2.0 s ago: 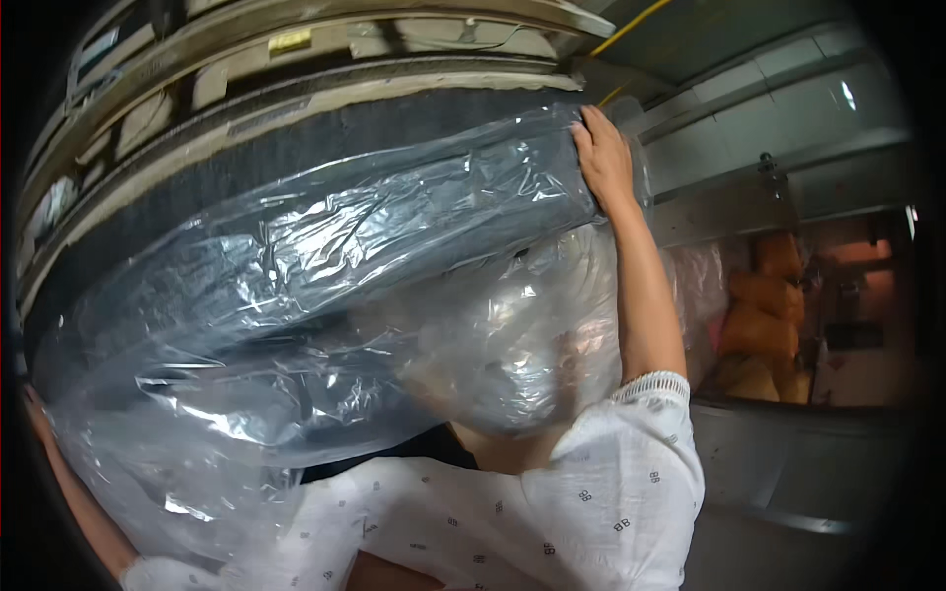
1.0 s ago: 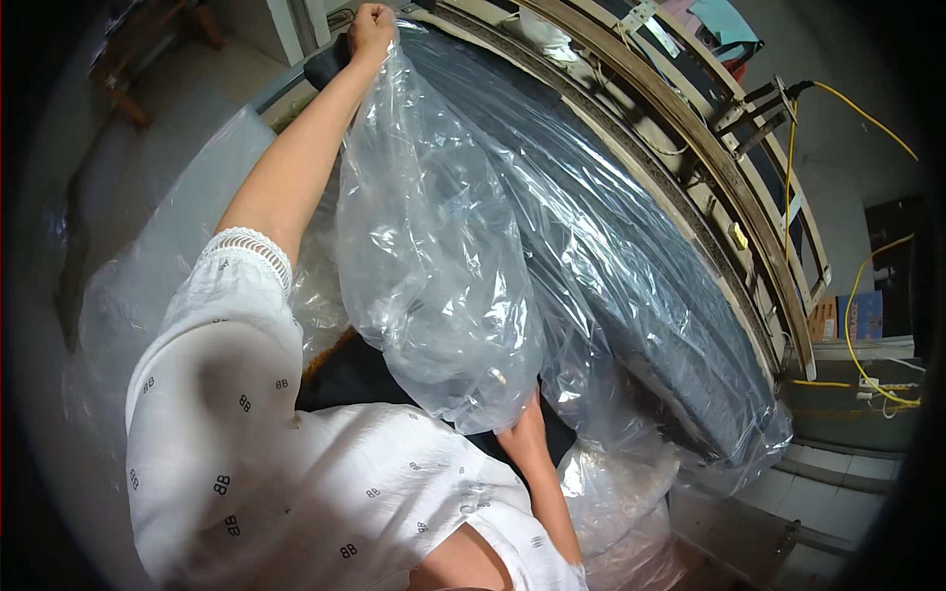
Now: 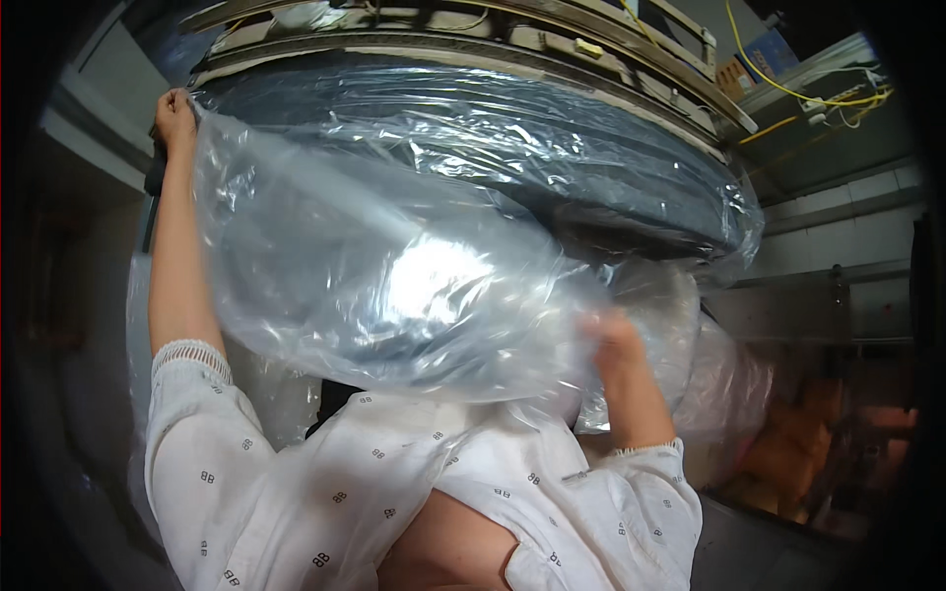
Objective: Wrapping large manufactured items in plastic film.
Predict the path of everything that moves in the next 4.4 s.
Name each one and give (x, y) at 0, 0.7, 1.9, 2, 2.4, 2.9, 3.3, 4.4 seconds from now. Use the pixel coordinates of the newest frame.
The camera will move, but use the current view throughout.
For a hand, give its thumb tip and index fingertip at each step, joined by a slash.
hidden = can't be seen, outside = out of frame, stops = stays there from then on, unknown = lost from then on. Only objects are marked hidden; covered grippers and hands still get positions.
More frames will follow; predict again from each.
clear plastic film sheet: (421, 251) (548, 256) (578, 246) (582, 249) (501, 272) (461, 248) (528, 254) (449, 236)
left hand: (181, 91)/(180, 89) (200, 78)/(202, 79) (193, 83)/(191, 82) (185, 89)/(183, 87) (186, 83)/(183, 82) (183, 84)/(179, 84) (173, 89)/(170, 89) (181, 87)/(176, 88)
right hand: (535, 321)/(516, 303) (772, 307)/(768, 294) (789, 347)/(787, 334) (812, 361)/(814, 344) (617, 453)/(605, 447) (570, 264)/(581, 255) (745, 285)/(739, 290) (599, 310)/(611, 283)

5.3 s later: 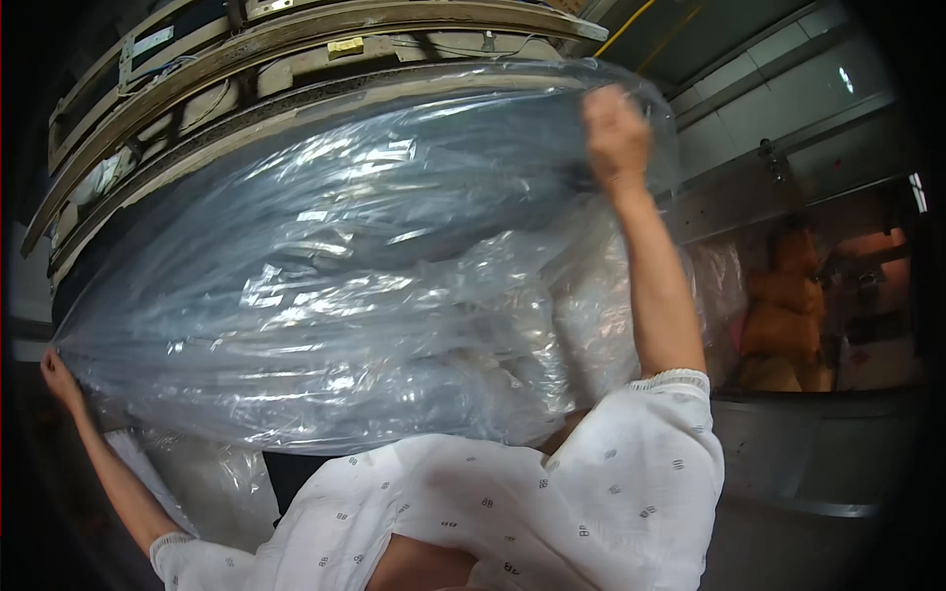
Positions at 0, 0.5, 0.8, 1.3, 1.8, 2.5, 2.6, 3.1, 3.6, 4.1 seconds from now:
clear plastic film sheet: (362, 266) (370, 277) (342, 298) (353, 319) (282, 284) (271, 238) (266, 237) (275, 255) (368, 263) (407, 258)
right hand: (597, 107)/(606, 105) (586, 129)/(593, 123) (504, 178)/(502, 147) (512, 135)/(516, 127) (579, 63)/(582, 61) (576, 64)/(585, 68) (579, 64)/(594, 70) (598, 54)/(586, 62) (538, 166)/(549, 139) (519, 127)/(532, 125)

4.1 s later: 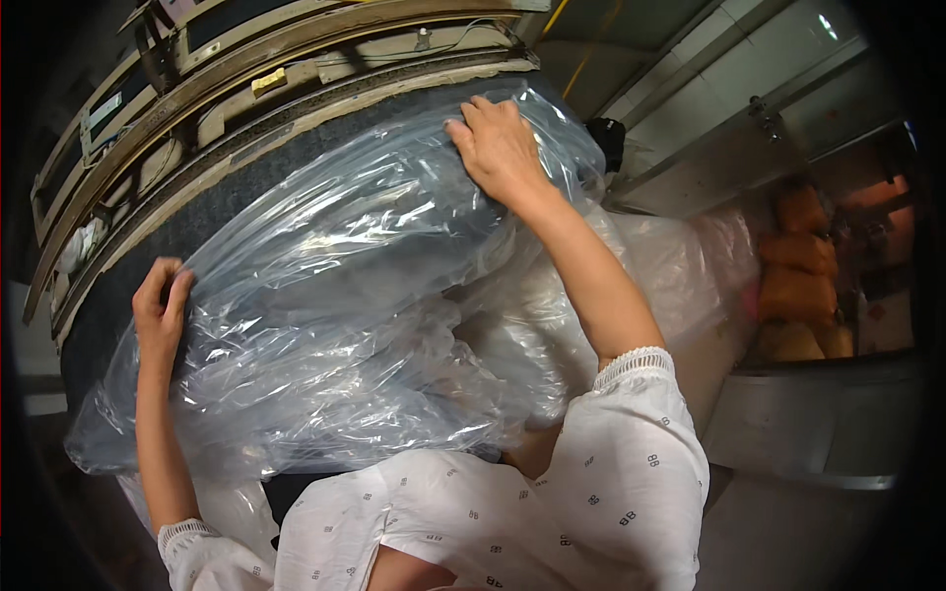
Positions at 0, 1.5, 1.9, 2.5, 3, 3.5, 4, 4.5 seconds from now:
clear plastic film sheet: (355, 288) (325, 288) (315, 307) (305, 335) (277, 308) (269, 291) (262, 292) (225, 378)
left hand: (182, 276)/(179, 279) (110, 379)/(110, 381) (103, 411)/(103, 408) (129, 462)/(129, 456) (74, 305)/(79, 303) (78, 278)/(79, 292) (83, 286)/(81, 287) (161, 433)/(161, 433)
right hand: (455, 128)/(472, 122) (470, 114)/(492, 105) (442, 111)/(457, 108) (407, 98)/(412, 89) (430, 63)/(438, 64) (428, 61)/(450, 58) (463, 41)/(476, 53) (440, 271)/(438, 211)

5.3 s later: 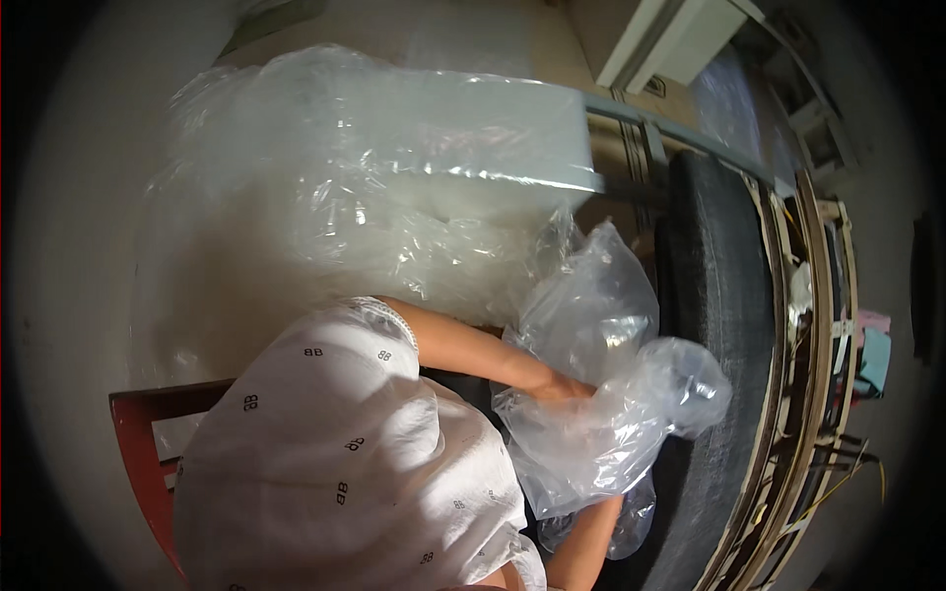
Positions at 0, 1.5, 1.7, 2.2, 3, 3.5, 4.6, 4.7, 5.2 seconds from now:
clear plastic film sheet: hidden hidden hidden hidden (495, 588) outside (649, 560) (665, 545) (680, 481)
left hand: (571, 352)/(557, 336) (463, 272)/(463, 251) (457, 272)/(452, 255) (415, 222)/(418, 219) (706, 295)/(713, 293) (620, 578)/(636, 586) (771, 237)/(787, 222) (726, 302)/(745, 286) (746, 235)/(745, 233)
right hand: (578, 415)/(627, 381) (697, 538)/(711, 528) (697, 543)/(711, 533) outside (489, 580)/(483, 579) outside outside outside outside

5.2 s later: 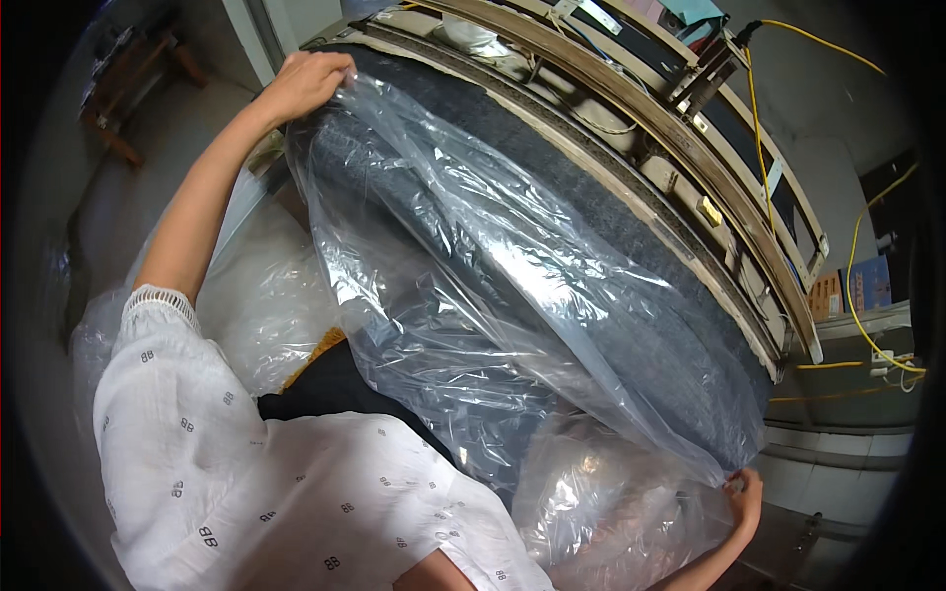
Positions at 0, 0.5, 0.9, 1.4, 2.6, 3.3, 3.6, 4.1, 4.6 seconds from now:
clear plastic film sheet: (503, 303) (484, 280) (471, 266) (457, 272) (236, 204) stops
clear plastic film sheet: hidden hidden hidden hidden (205, 281) (194, 281) (235, 274) (573, 557) (562, 514)
left hand: (340, 72)/(345, 70) (388, 88)/(376, 69) (340, 101)/(320, 80) (301, 75)/(296, 64) (288, 362)/(296, 350) (312, 435)/(327, 429) (150, 456)/(101, 392) (605, 478)/(601, 464) (623, 393)/(640, 387)
right hand: (733, 481)/(738, 471) (738, 403)/(752, 386) (736, 429)/(748, 411) (776, 381)/(784, 378) (258, 234)/(277, 213) (225, 225)/(271, 196) (738, 440)/(701, 378) unknown

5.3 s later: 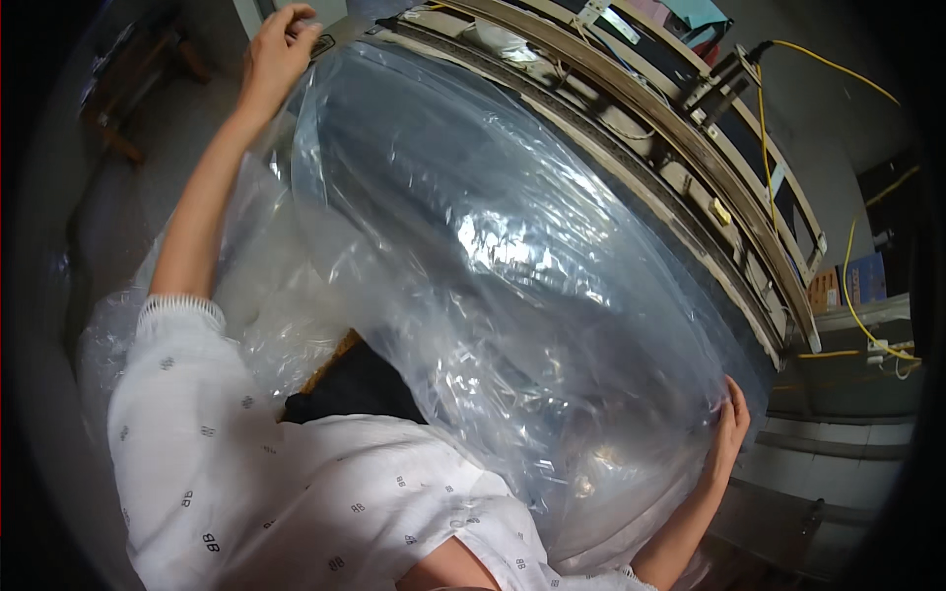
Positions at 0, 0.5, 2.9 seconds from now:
clear plastic film sheet: (510, 310) (514, 270) (579, 363)
left hand: (321, 39)/(318, 23) (402, 110)/(394, 98) (235, 60)/(239, 57)
right hand: (729, 395)/(722, 386) (727, 380)/(727, 402) (744, 379)/(745, 384)

